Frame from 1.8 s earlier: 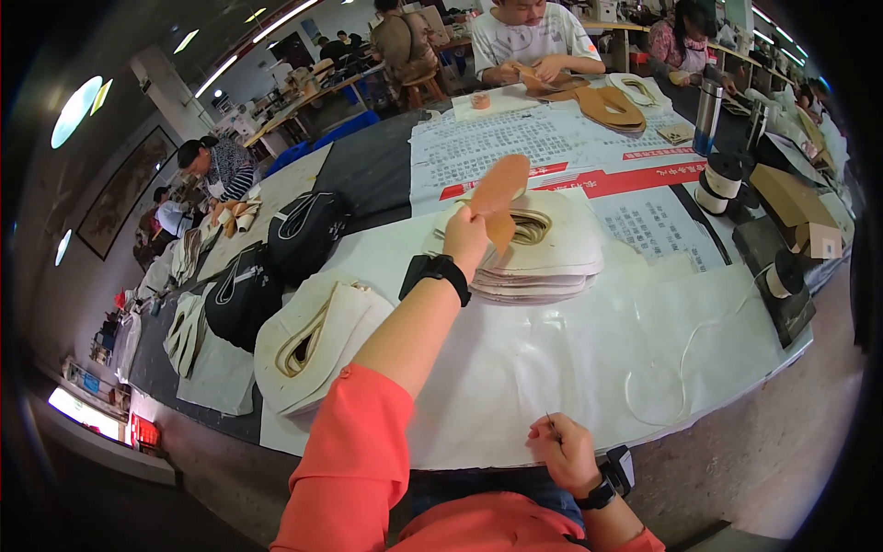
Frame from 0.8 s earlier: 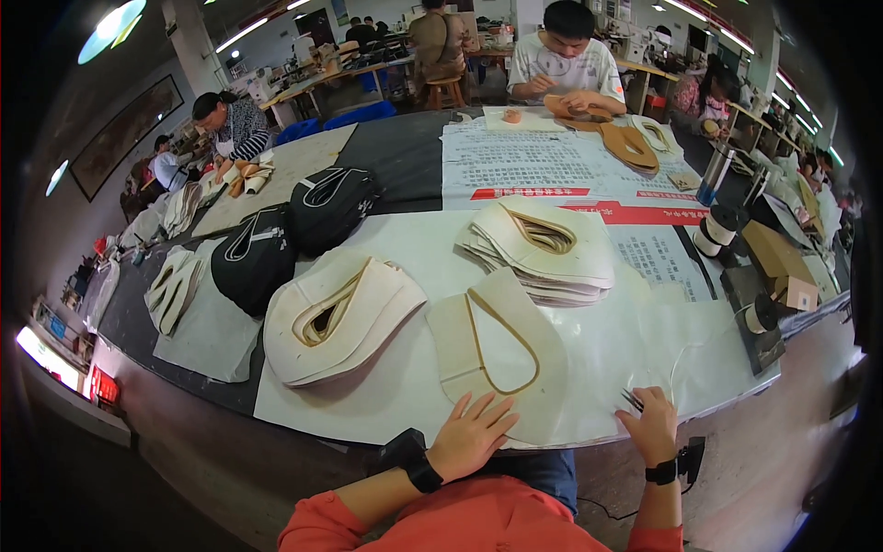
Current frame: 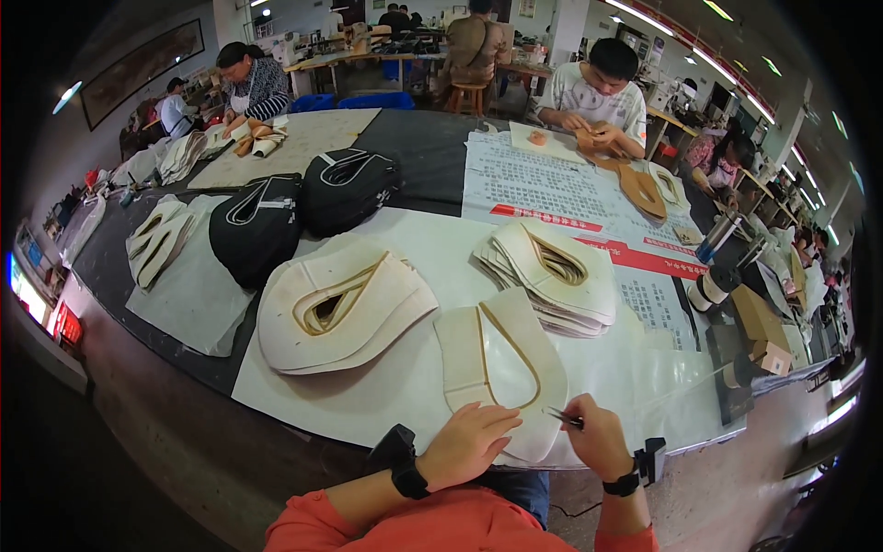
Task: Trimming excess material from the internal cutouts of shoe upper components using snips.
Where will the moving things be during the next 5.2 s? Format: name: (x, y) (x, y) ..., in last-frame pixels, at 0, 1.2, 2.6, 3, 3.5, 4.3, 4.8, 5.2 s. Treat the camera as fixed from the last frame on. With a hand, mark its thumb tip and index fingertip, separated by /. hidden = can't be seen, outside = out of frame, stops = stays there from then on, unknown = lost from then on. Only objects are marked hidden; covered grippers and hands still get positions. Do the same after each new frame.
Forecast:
cream shoe upper with tan-edged cutout: (502, 370) (502, 370) (502, 370) (502, 370) (502, 370) (503, 373) (514, 401) (513, 408)
small black thread snips: (566, 418) (540, 438) (740, 344) (615, 348) (513, 423) (615, 338) (579, 313) (520, 353)
thin white reinforcing tape: (621, 389) (581, 412) (616, 364) (587, 390) (604, 387) (601, 385) (592, 381) (623, 394)
left hand: (505, 442)/(519, 421) (507, 437)/(506, 431) (405, 366)/(402, 363) (503, 435)/(501, 429) (485, 431)/(480, 425) (468, 418)/(467, 390) (499, 466)/(502, 439) (469, 438)/(478, 414)
right hand: (570, 419)/(575, 408) (525, 442)/(526, 433) (730, 330)/(724, 332) (596, 350)/(599, 333) (493, 437)/(487, 417) (593, 343)/(596, 340) (561, 318)/(564, 312) (511, 361)/(514, 358)

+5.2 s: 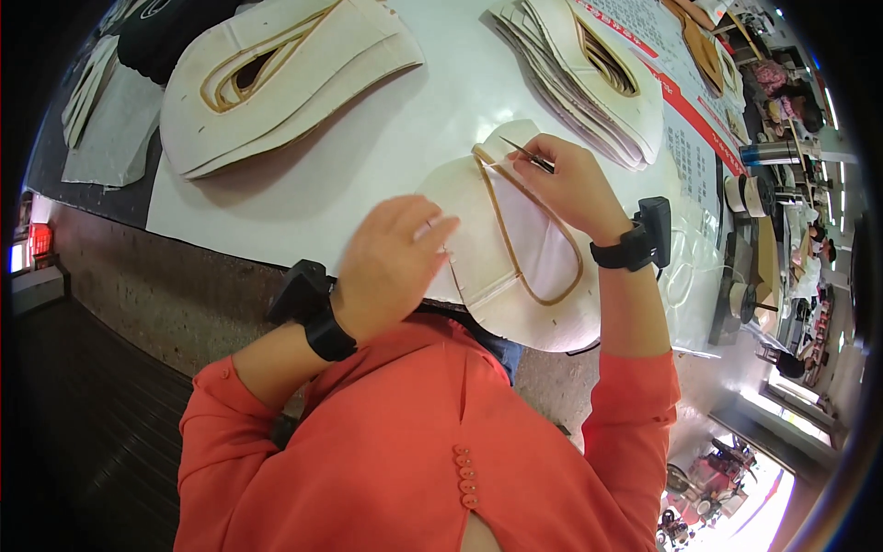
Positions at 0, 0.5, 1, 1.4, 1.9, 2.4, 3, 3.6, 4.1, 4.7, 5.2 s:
cream shoe upper with tan-edged cutout: (517, 237) (504, 240) (504, 240) (504, 240) (504, 240) (504, 240) (504, 240) (504, 240) (541, 212) (520, 221) (516, 222)
small black thread snips: (531, 156) (492, 177) (473, 186) (492, 158) (477, 146) (537, 219) (501, 264) (485, 265) (505, 268) (549, 256) (571, 220)
thin white reinforcing tape: (648, 262) (660, 250) (650, 239) (660, 240) (656, 231) (641, 227) (618, 247) (621, 250) (629, 219) (629, 239) (633, 241)
left hand: (442, 265)/(460, 232) (427, 261)/(433, 221) (428, 262)/(439, 221) (427, 259)/(442, 221) (440, 217)/(453, 202) (446, 221)/(461, 204) (447, 211)/(462, 197) (447, 208)/(474, 193) (435, 251)/(458, 214) (456, 278)/(480, 246) (455, 278)/(481, 248)
right hand: (518, 164)/(521, 160) (485, 193)/(487, 188) (472, 204)/(471, 197) (487, 173)/(494, 170) (478, 167)/(488, 160) (542, 223)/(531, 182) (511, 277)/(499, 233) (492, 282)/(495, 235) (513, 271)/(509, 237) (532, 267)/(529, 270) (547, 232)/(545, 243)

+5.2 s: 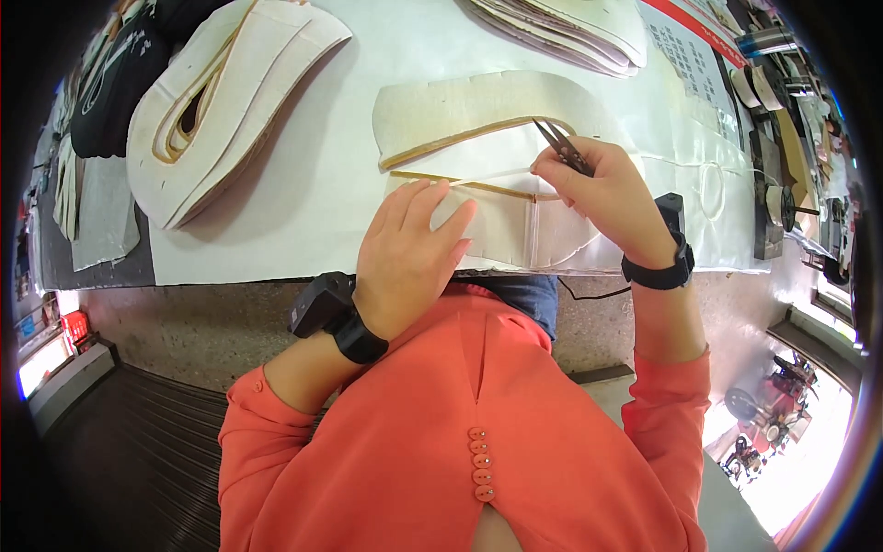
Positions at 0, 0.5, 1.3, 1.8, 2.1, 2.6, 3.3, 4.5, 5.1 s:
cream shoe upper with tan-edged cutout: (505, 166) (505, 166) (504, 162) (483, 169) (481, 169) (481, 169) (481, 169) (485, 160) (486, 151)
small black thread snips: (564, 148) (553, 186) (577, 185) (531, 197) (550, 203) (549, 193) (557, 188) (553, 183) (547, 192)
thin white reinforcing tape: (643, 156) (636, 153) (645, 155) (633, 170) (633, 169) (632, 169) (634, 169) (666, 189) (673, 204)
left hand: (456, 242)/(473, 205) (455, 239)/(462, 196) (504, 263)/(512, 225) (495, 255)/(509, 235) (490, 259)/(504, 238) (493, 258)/(507, 237) (519, 251)/(530, 237) (509, 253)/(521, 244) (501, 252)/(511, 243)
right hand: (539, 168)/(543, 181) (539, 202)/(551, 208) (561, 205)/(562, 210) (528, 213)/(536, 218) (541, 222)/(547, 221) (543, 209)/(550, 211) (552, 209)/(562, 207) (551, 205)/(563, 198) (545, 210)/(550, 208)

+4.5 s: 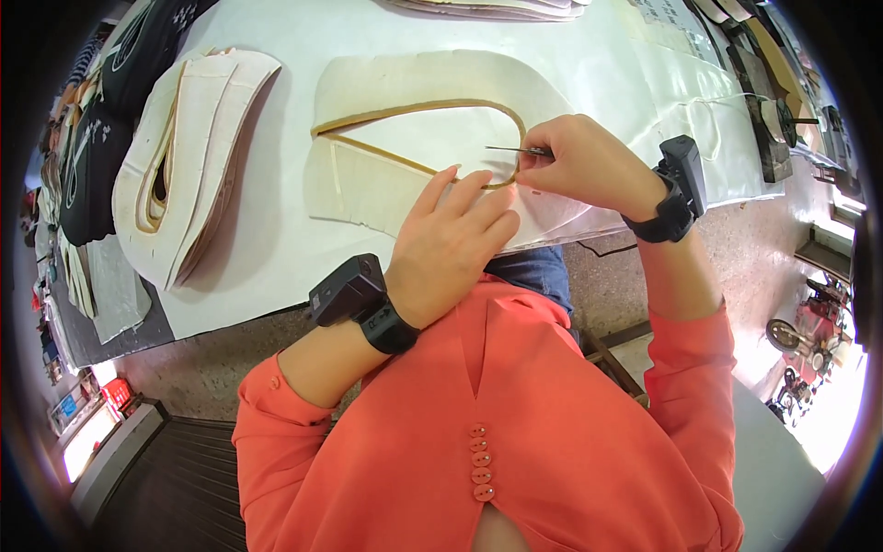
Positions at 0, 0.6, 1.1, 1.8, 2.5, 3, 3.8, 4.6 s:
small black thread snips: (523, 150) (518, 162) (523, 154) (526, 156) (527, 142) (475, 182) (489, 168) (494, 152)
thin white reinforcing tape: (646, 127) (657, 142) (656, 145) (655, 142) (658, 137) (652, 148) (667, 140) (686, 133)
left hand: (493, 235)/(501, 223) (483, 236)/(491, 224) (489, 234)/(496, 224) (490, 234)/(502, 218) (488, 241)/(499, 223) (448, 261)/(451, 238) (455, 250)/(463, 237) (474, 237)/(484, 222)
right hand: (525, 175)/(538, 164) (519, 182)/(527, 178) (526, 176)/(538, 171) (525, 180)/(539, 175) (534, 162)/(544, 155) (479, 201)/(493, 201) (493, 190)/(507, 184) (504, 180)/(509, 168)

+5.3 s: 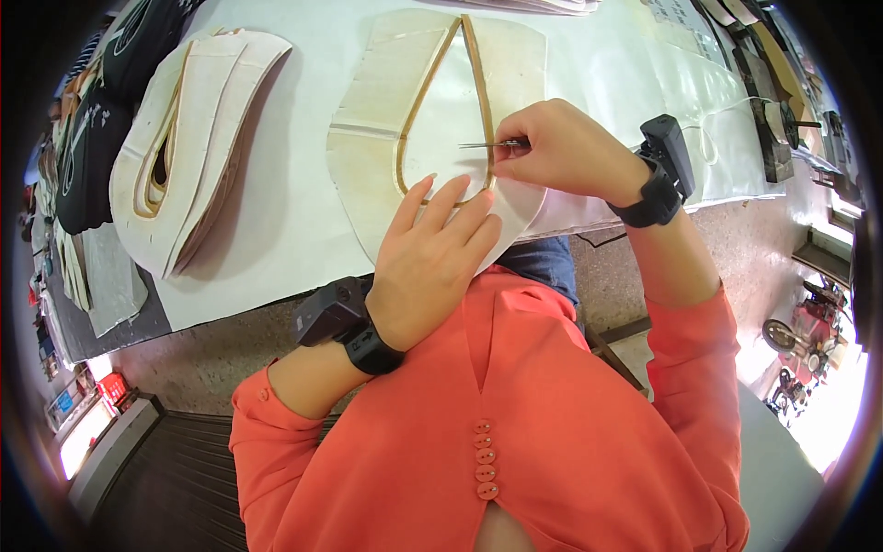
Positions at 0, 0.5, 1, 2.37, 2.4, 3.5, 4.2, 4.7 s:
cream shoe upper with tan-edged cutout: (439, 138) (440, 142) (446, 150) (437, 163) (437, 163) (439, 169) stops
small black thread snips: (498, 145) (497, 142) (502, 157) (505, 140) (500, 139) (505, 133) (514, 118) (539, 99)
left hand: (476, 238)/(482, 226) (467, 248)/(475, 235) (461, 257)/(465, 247) (460, 252)/(474, 228) (460, 253)/(474, 227) (479, 224)/(486, 212) (483, 215)/(493, 199) (491, 202)/(499, 186)
right hand: (505, 166)/(511, 155) (505, 163)/(510, 152) (508, 182)/(512, 170) (510, 167)/(515, 160) (508, 166)/(512, 160) (503, 159)/(523, 150) (517, 142)/(527, 136) (535, 125)/(540, 116)

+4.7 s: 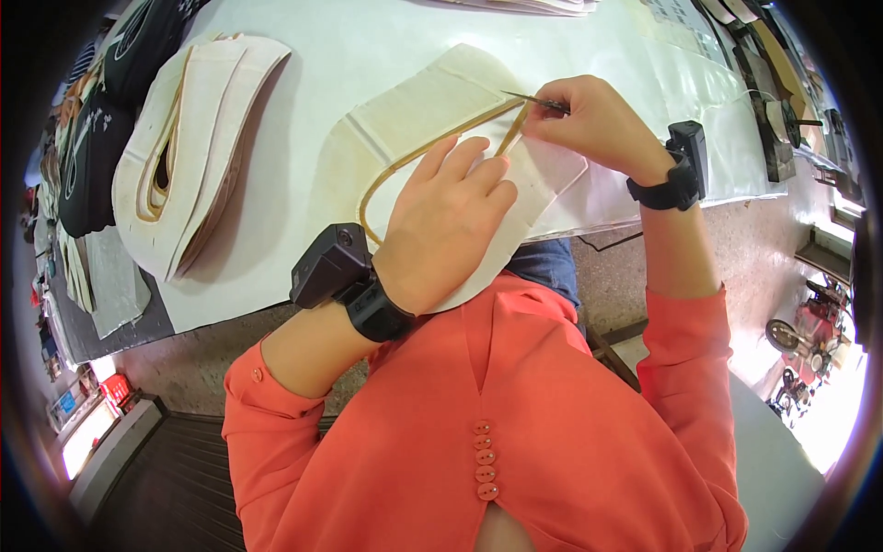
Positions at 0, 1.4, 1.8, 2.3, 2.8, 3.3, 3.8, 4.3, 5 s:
cream shoe upper with tan-edged cutout: (441, 171) (441, 171) (441, 171) (441, 171) (441, 171) (436, 181) (376, 159) (177, 152) (169, 130)
small black thread snips: (538, 101) (569, 149) (582, 178) (575, 167) (579, 148) (525, 225) (486, 203) (510, 193) (536, 185)
thin white reinforcing tape: (695, 113) (668, 131) (644, 127) stops
left hand: (491, 204)/(499, 188) (506, 157)/(521, 137) (524, 178)/(538, 145) (518, 170)/(529, 134) (528, 193)/(549, 157) (280, 191)/(290, 174) (269, 211)/(276, 182) (110, 233)/(108, 215) (158, 110)/(149, 81)
right hand: (534, 127)/(539, 118) (568, 150)/(568, 141) (581, 180)/(576, 157) (567, 170)/(591, 176) (585, 156)/(596, 163) (517, 244)/(518, 219) (474, 217)/(467, 188) (490, 205)/(489, 186) (514, 190)/(505, 190)

